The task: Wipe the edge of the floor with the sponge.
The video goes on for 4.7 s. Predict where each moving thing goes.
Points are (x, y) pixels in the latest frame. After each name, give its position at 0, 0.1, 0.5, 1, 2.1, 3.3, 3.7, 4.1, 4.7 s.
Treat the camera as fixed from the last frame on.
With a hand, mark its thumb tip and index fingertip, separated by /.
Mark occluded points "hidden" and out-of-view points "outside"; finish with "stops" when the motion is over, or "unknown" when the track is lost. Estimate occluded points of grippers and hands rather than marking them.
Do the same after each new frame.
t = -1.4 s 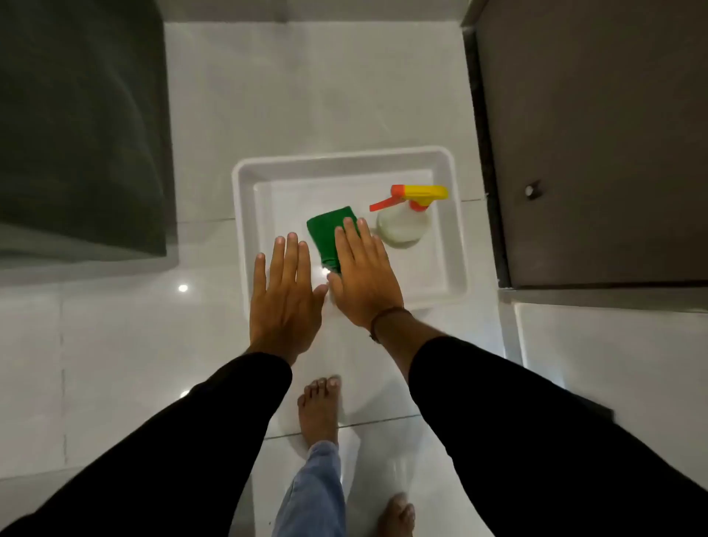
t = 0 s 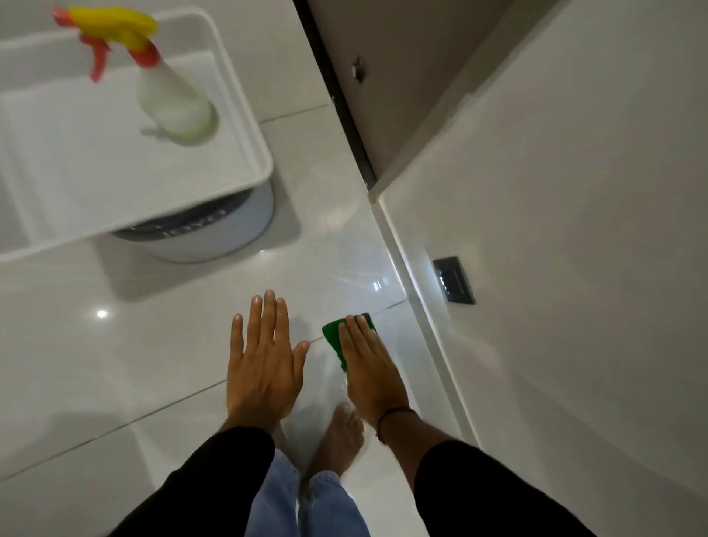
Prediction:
green sponge: (350, 338) (355, 329) (362, 262) (366, 236) (405, 331) (402, 327) (403, 325) (419, 367) (394, 304)
left hand: (304, 338)/(275, 300) (313, 328)/(289, 294) (328, 283)/(312, 257) (327, 285)/(312, 259) stops
right hand: (350, 370)/(346, 325) (357, 353)/(352, 314) (372, 277)/(363, 250) (373, 253)/(367, 227) (404, 346)/(408, 324) (405, 340)/(408, 316) (405, 340)/(409, 321) (420, 376)/(421, 351) (399, 322)/(396, 292)

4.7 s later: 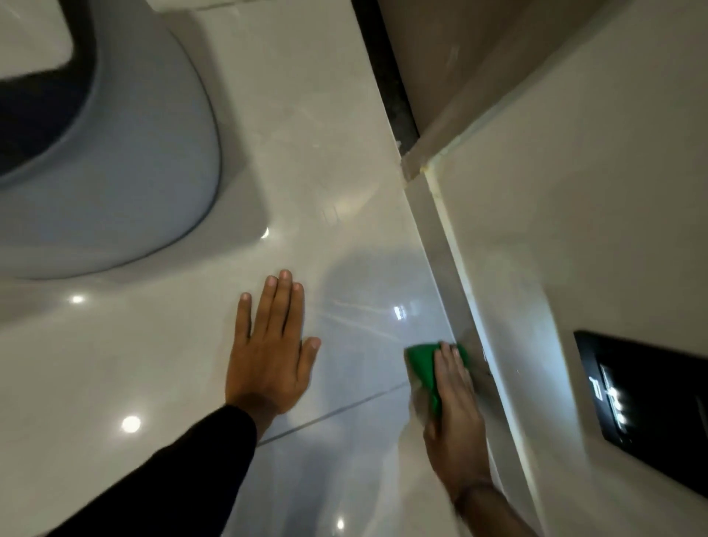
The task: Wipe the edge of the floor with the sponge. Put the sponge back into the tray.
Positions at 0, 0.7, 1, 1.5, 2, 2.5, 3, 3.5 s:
green sponge: (435, 371) (404, 272) (390, 229) (399, 255) (450, 420) outside hidden outside
left hand: (309, 333)/(288, 283) (308, 332)/(287, 283) (310, 333)/(291, 283) (310, 335)/(291, 283) (291, 350)/(270, 295) outside unknown
right hand: (442, 406)/(440, 351) (412, 303)/(410, 247) (392, 265)/(399, 215) (409, 288)/(405, 237) (460, 457)/(456, 399) outside/(57, 499) unknown

